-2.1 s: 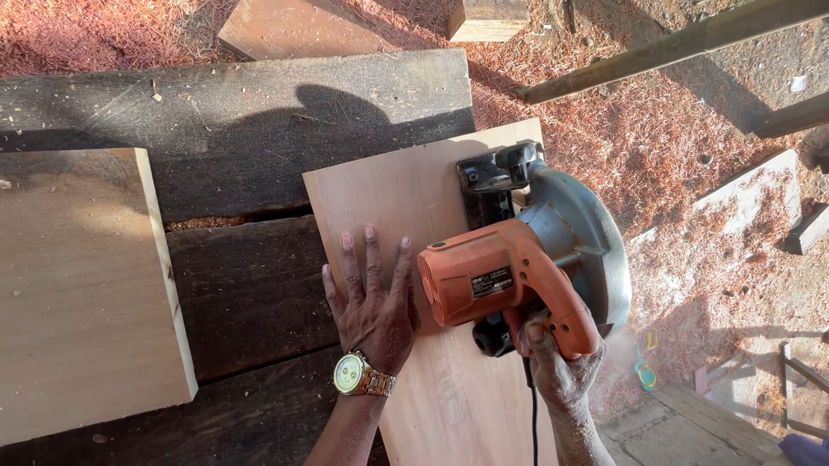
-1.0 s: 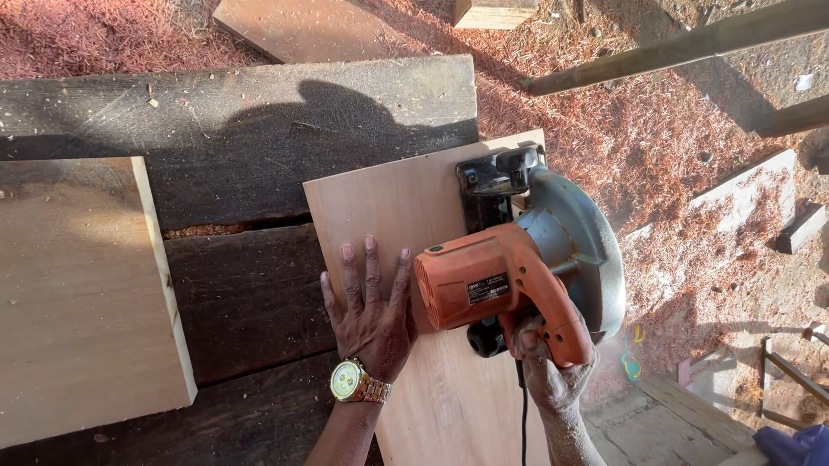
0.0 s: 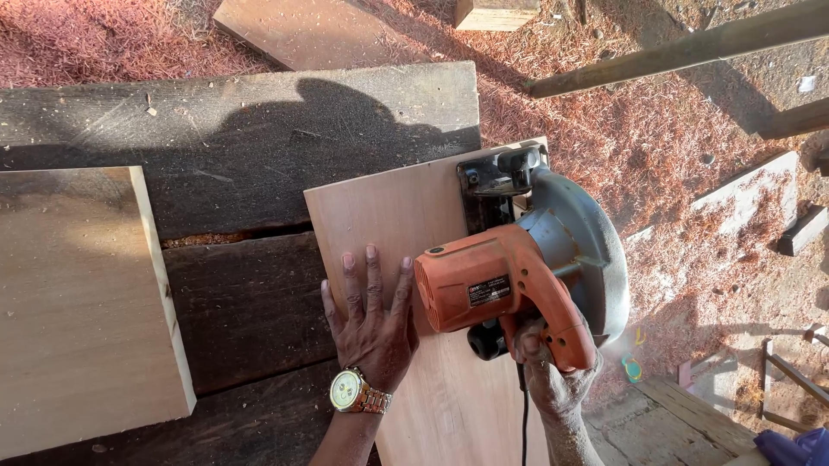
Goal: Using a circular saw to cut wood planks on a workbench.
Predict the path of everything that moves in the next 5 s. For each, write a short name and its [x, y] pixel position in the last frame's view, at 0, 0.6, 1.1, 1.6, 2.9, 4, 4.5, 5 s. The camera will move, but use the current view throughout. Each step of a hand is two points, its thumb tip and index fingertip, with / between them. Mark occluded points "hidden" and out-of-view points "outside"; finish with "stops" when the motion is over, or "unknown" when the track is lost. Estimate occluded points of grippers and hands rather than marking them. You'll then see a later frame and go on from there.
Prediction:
orange circular saw: [528, 265] [528, 260] [528, 255] [529, 249] [531, 239] [532, 224] [533, 215] [529, 185]
light wooden plank: [434, 340] [436, 340] [436, 340] [438, 338] [441, 335] [444, 331] [446, 330] [444, 324]
right hand: [532, 338]/[540, 306] [531, 329]/[534, 311] [533, 324]/[537, 295] [533, 319]/[533, 307] [537, 310]/[535, 307] [538, 292]/[538, 291] [540, 286]/[540, 283] [540, 249]/[554, 220]

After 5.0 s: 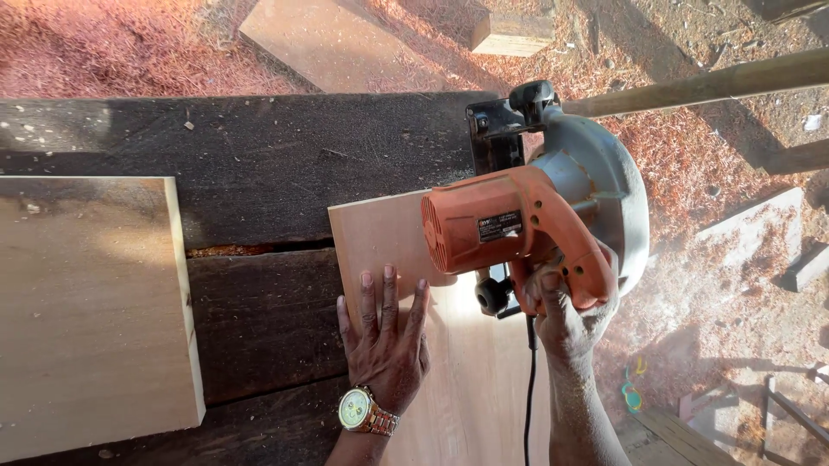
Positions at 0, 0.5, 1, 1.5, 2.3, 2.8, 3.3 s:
orange circular saw: [541, 210] [559, 222] [622, 300] outside outside outside hidden
light wooden plank: [449, 343] [445, 332] [438, 336] [436, 298] [378, 351] [367, 345] [292, 410]
left hand: [420, 326]/[423, 282] [421, 312]/[427, 275] [417, 294]/[422, 264] [336, 418]/[322, 411] outside outside outside
right hand: [551, 272]/[565, 245] [566, 286]/[557, 240] [616, 342]/[619, 313] outside outside outside unknown

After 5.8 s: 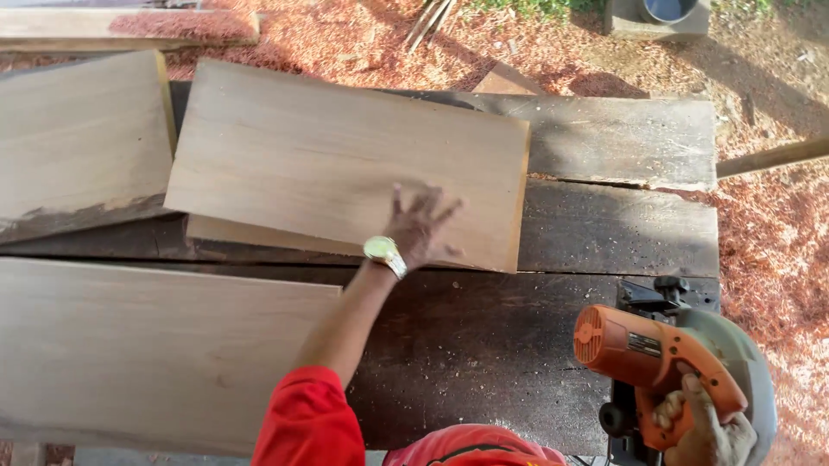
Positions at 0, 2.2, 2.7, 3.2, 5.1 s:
orange circular saw: [674, 362] [580, 323] [608, 339] outside hidden
light wooden plank: [350, 164] [274, 137] stops
light wooden plank with dark edge: [143, 356] [184, 383] [155, 408] hidden [549, 277]
left hand: [463, 257]/[466, 196] [155, 401]/[141, 407] [86, 378]/[57, 385] unknown
right hand: [689, 416]/[678, 401] [596, 296]/[593, 292] [669, 373]/[663, 366] outside unknown

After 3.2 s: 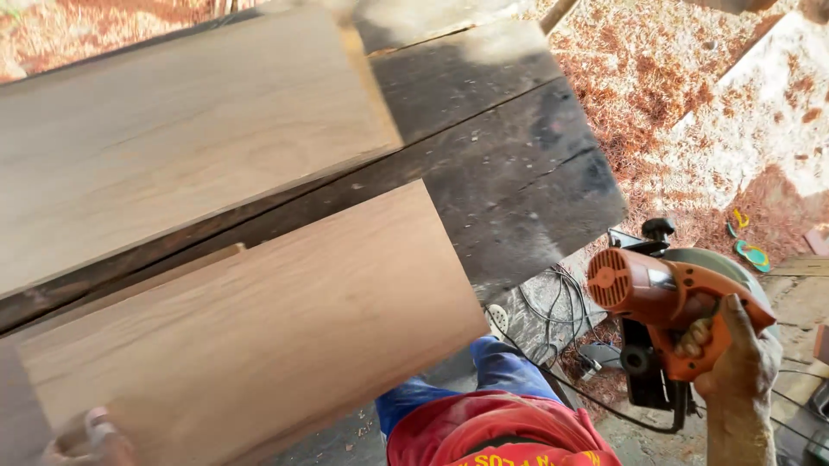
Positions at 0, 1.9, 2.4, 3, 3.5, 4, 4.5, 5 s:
orange circular saw: [676, 308] hidden hidden [713, 276] [666, 269] [651, 264] [629, 247] [624, 231]
light wooden plank with dark edge: hidden [487, 187] [476, 145] [436, 114] [446, 137] [456, 143] [448, 128] [467, 137]

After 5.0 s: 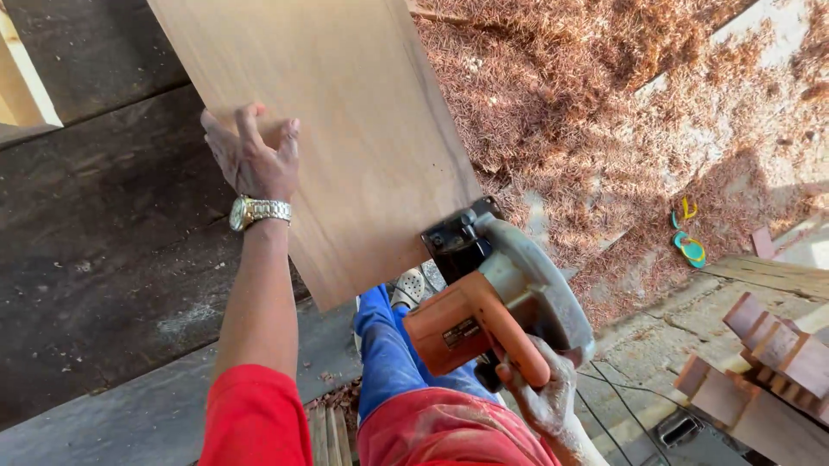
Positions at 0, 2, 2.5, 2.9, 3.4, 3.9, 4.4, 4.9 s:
orange circular saw: [496, 304] [504, 287] [502, 281] [503, 280] [506, 278] stops
light wooden plank with dark edge: [337, 116] [401, 149] [407, 151] [409, 150] stops
left hand: [296, 126]/[255, 106] [308, 93]/[293, 109] [308, 109]/[304, 112] [313, 110]/[311, 106] [314, 112]/[312, 108] [318, 115]/[315, 112] [322, 113]/[318, 107] [326, 107]/[321, 110]
right hand: [499, 367]/[509, 356] [515, 351]/[535, 308] [513, 348]/[538, 304] [515, 344]/[540, 301] [518, 343]/[542, 300] [517, 342]/[541, 297] stops

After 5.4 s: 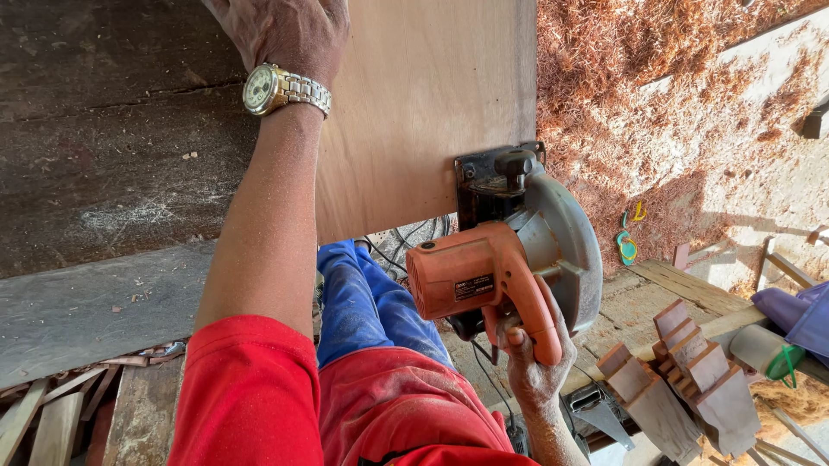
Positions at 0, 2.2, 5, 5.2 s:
orange circular saw: [509, 255] [513, 248] [511, 237] [512, 235]
right hand: [512, 331]/[539, 280] [523, 322]/[540, 275] [523, 312]/[540, 263] [524, 310]/[542, 260]

